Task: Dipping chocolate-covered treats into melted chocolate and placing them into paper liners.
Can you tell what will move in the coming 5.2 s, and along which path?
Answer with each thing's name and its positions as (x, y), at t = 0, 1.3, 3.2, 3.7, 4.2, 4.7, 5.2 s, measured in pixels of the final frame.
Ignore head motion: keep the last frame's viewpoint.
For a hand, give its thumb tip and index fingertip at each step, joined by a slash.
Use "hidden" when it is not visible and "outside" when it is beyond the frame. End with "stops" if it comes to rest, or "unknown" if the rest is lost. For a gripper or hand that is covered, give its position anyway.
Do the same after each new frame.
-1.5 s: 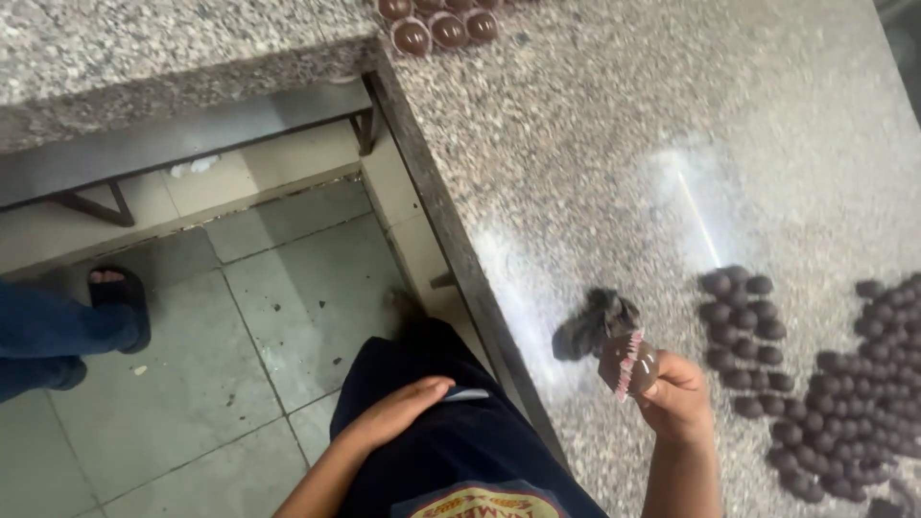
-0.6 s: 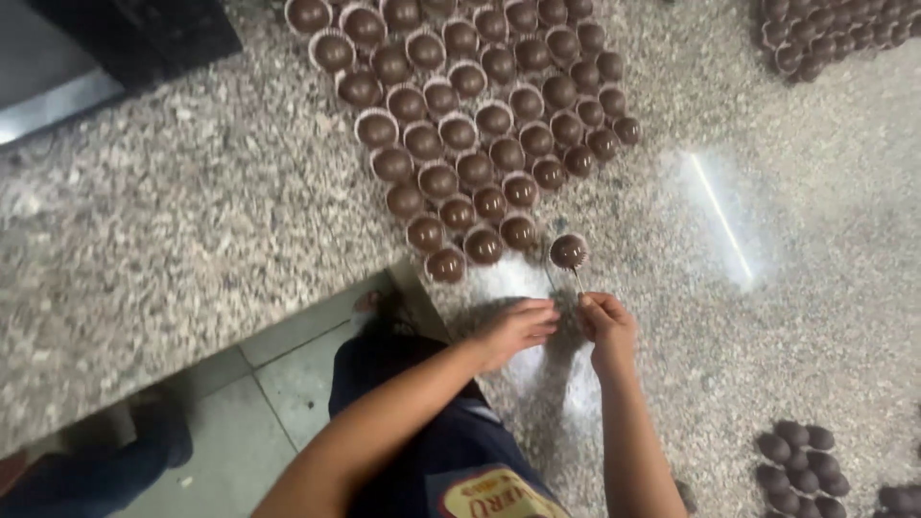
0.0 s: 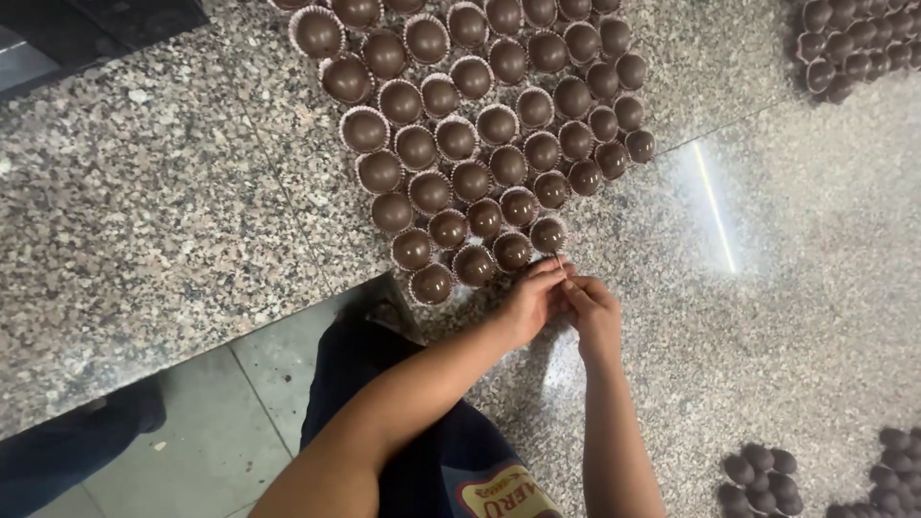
wooden skewer: (561, 268) (551, 258) hidden outside outside outside outside
left hand: (557, 269)/(568, 258) (525, 225)/(537, 221) unknown
right hand: (571, 282)/(566, 285) (556, 265)/(557, 269) (543, 513)/(549, 509) outside outside outside outside

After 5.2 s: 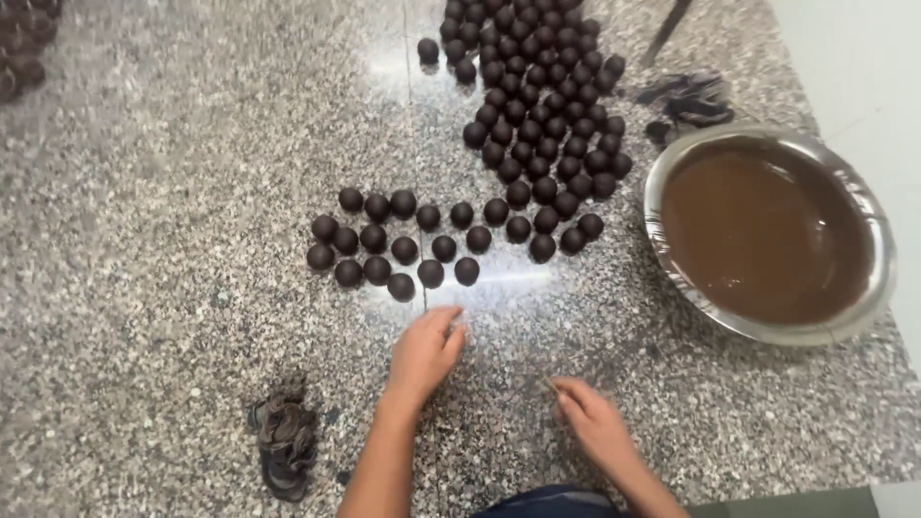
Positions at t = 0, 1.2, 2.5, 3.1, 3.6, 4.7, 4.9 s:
wooden skewer: (551, 386) (488, 301) (760, 239) (760, 249) (763, 263) (795, 260) (789, 263)
chocolate ball: (466, 270) (466, 270) (758, 211) (752, 225) (766, 231) (805, 222) (794, 227)
left hand: (463, 327)/(458, 308) (443, 299)/(435, 272) (439, 395)/(430, 393) (454, 393)/(442, 376) (456, 389)/(446, 377) (447, 395)/(433, 396) (456, 396)/(442, 397)
right hand: (563, 397)/(554, 385) (496, 311)/(487, 304) (778, 253)/(774, 251) (779, 261)/(773, 256) (776, 271)/(771, 269) (807, 280)/(809, 274) (799, 284)/(801, 278)

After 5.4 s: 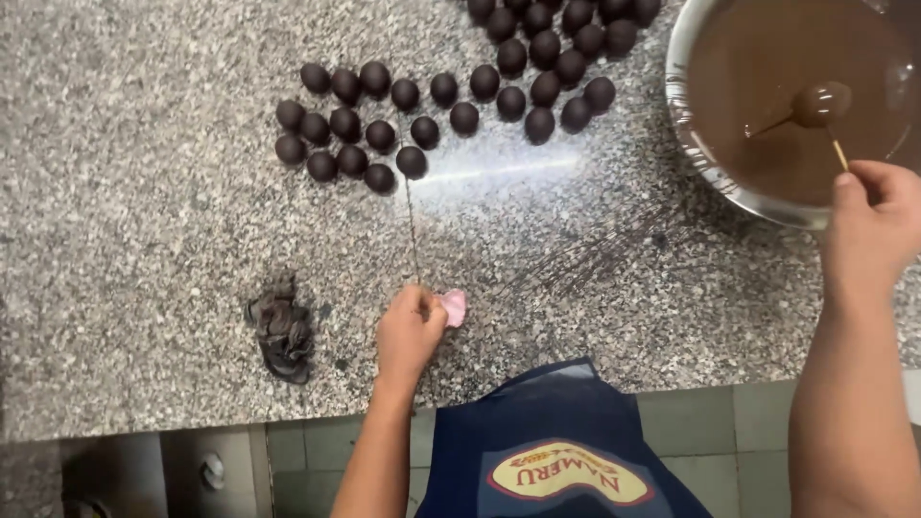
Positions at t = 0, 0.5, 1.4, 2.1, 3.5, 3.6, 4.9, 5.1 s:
wooden skewer: (840, 154) (830, 161) (840, 169) (811, 181) (809, 199) stops
chocolate ball: (820, 105) (813, 111) (825, 116) (789, 139) (785, 156) stops
pink paper liner: hidden (442, 306) (459, 305) (467, 301) (509, 289) (514, 291) (533, 287) (535, 290)
left hand: (438, 301)/(428, 302) (432, 303)/(426, 277) (458, 312)/(470, 283) (470, 301)/(481, 279) (505, 291)/(518, 268) (507, 290)/(520, 265) (533, 283)/(533, 271) (539, 285)/(537, 277)
right hand: (845, 191)/(848, 178) (834, 186)/(842, 179) (845, 193)/(851, 186) (822, 206)/(829, 198) (818, 221)/(825, 214) stops

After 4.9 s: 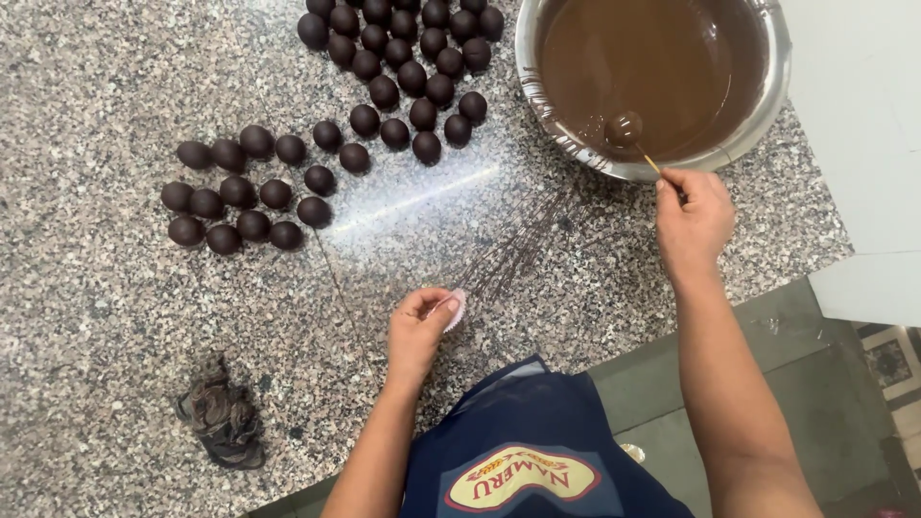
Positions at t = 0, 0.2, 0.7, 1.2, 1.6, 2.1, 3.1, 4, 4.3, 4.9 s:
wooden skewer: (652, 164) (652, 164) (647, 165) (613, 204) (522, 279) (503, 302) (477, 348) (335, 448) (199, 457) outside
chocolate ball: (623, 129) (622, 130) (617, 133) (578, 172) (480, 259) (459, 285) (428, 343) (271, 480) (125, 501) outside
pink paper liner: (453, 308) (455, 310) (456, 313) (465, 283) (463, 281) (461, 292) (432, 344) (274, 481) (128, 503) outside
left hand: (452, 304)/(449, 293) (457, 305)/(454, 298) (450, 300)/(456, 289) (450, 275)/(466, 267) (434, 267)/(469, 260) (430, 270)/(467, 262) (395, 327)/(428, 304) outside/(270, 485) outside/(164, 485) outside
right hand: (663, 183)/(667, 174) (662, 182)/(667, 173) (660, 185)/(664, 175) (625, 225)/(628, 215) (542, 296)/(540, 284) (522, 316)/(519, 306) (497, 356)/(493, 345) (357, 455)/(353, 441) (220, 461)/(216, 445) outside

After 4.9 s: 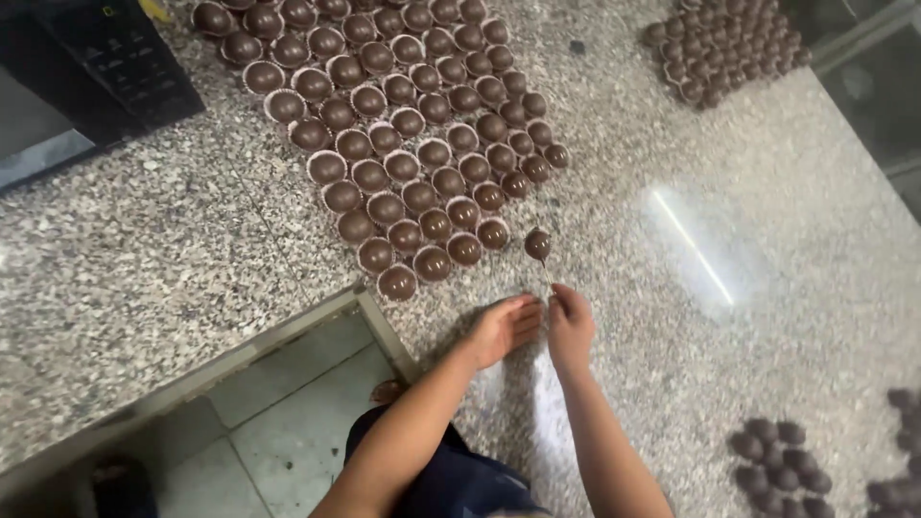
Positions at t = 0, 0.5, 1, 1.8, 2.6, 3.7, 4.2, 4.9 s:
wooden skewer: (548, 275) (520, 267) (511, 268) (509, 273) (508, 281) (561, 360) outside outside
chocolate ball: (537, 245) (509, 240) (501, 240) stops
pink paper liner: (537, 248) (509, 242) (501, 241) stops
left hand: (515, 301)/(531, 300) (509, 276)/(522, 264) (503, 269)/(514, 256) (494, 267)/(506, 253) (490, 267)/(503, 254) (505, 290)/(513, 275) (603, 489)/(611, 446) outside
right hand: (555, 303)/(556, 290) (530, 292)/(529, 279) (522, 291)/(520, 278) (519, 295)/(525, 288) (515, 300)/(523, 294) (566, 402)/(568, 392) outside outside

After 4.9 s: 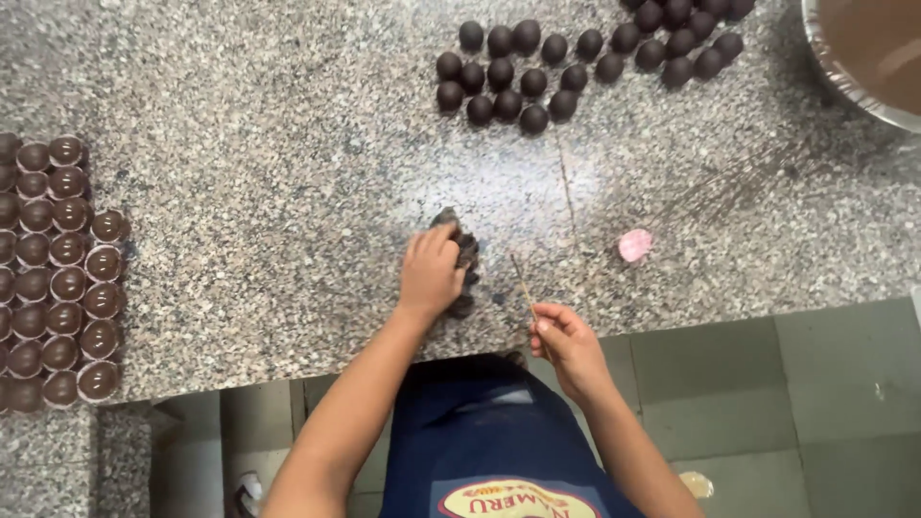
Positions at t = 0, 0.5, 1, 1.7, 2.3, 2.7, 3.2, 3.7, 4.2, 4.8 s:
wooden skewer: (524, 285) (540, 285) (467, 262) (532, 180) (540, 146) (537, 142) (603, 182) (798, 248) (912, 173) (888, 103)
chocolate ball: (534, 121) (534, 121) (534, 121) (534, 121) (534, 121) (525, 124) (593, 157) (796, 212) (893, 139) (864, 89)
stack of pink paper liners: (635, 245) (635, 245) (635, 245) (635, 245) (635, 245) (635, 245) (636, 235) (637, 226) (615, 235) (580, 238)
dark crumpled cloth: (455, 259) (465, 281) (436, 230) (392, 196) stops
left hand: (462, 265)/(456, 245) (467, 260)/(466, 252) (410, 193)/(429, 204) (495, 123)/(488, 96) (523, 139)/(514, 98) (525, 144)/(520, 103) (539, 144)/(536, 120) (630, 227)/(619, 217) (606, 230)/(590, 239) (566, 238)/(555, 221)
right hand: (541, 323)/(535, 309) (561, 316)/(552, 318) (481, 282)/(491, 285) (543, 204)/(539, 194) (558, 170)/(551, 160) (551, 162)/(545, 152) (612, 204)/(605, 193) (802, 263)/(795, 248) outside/(913, 182) (908, 117)/(896, 109)

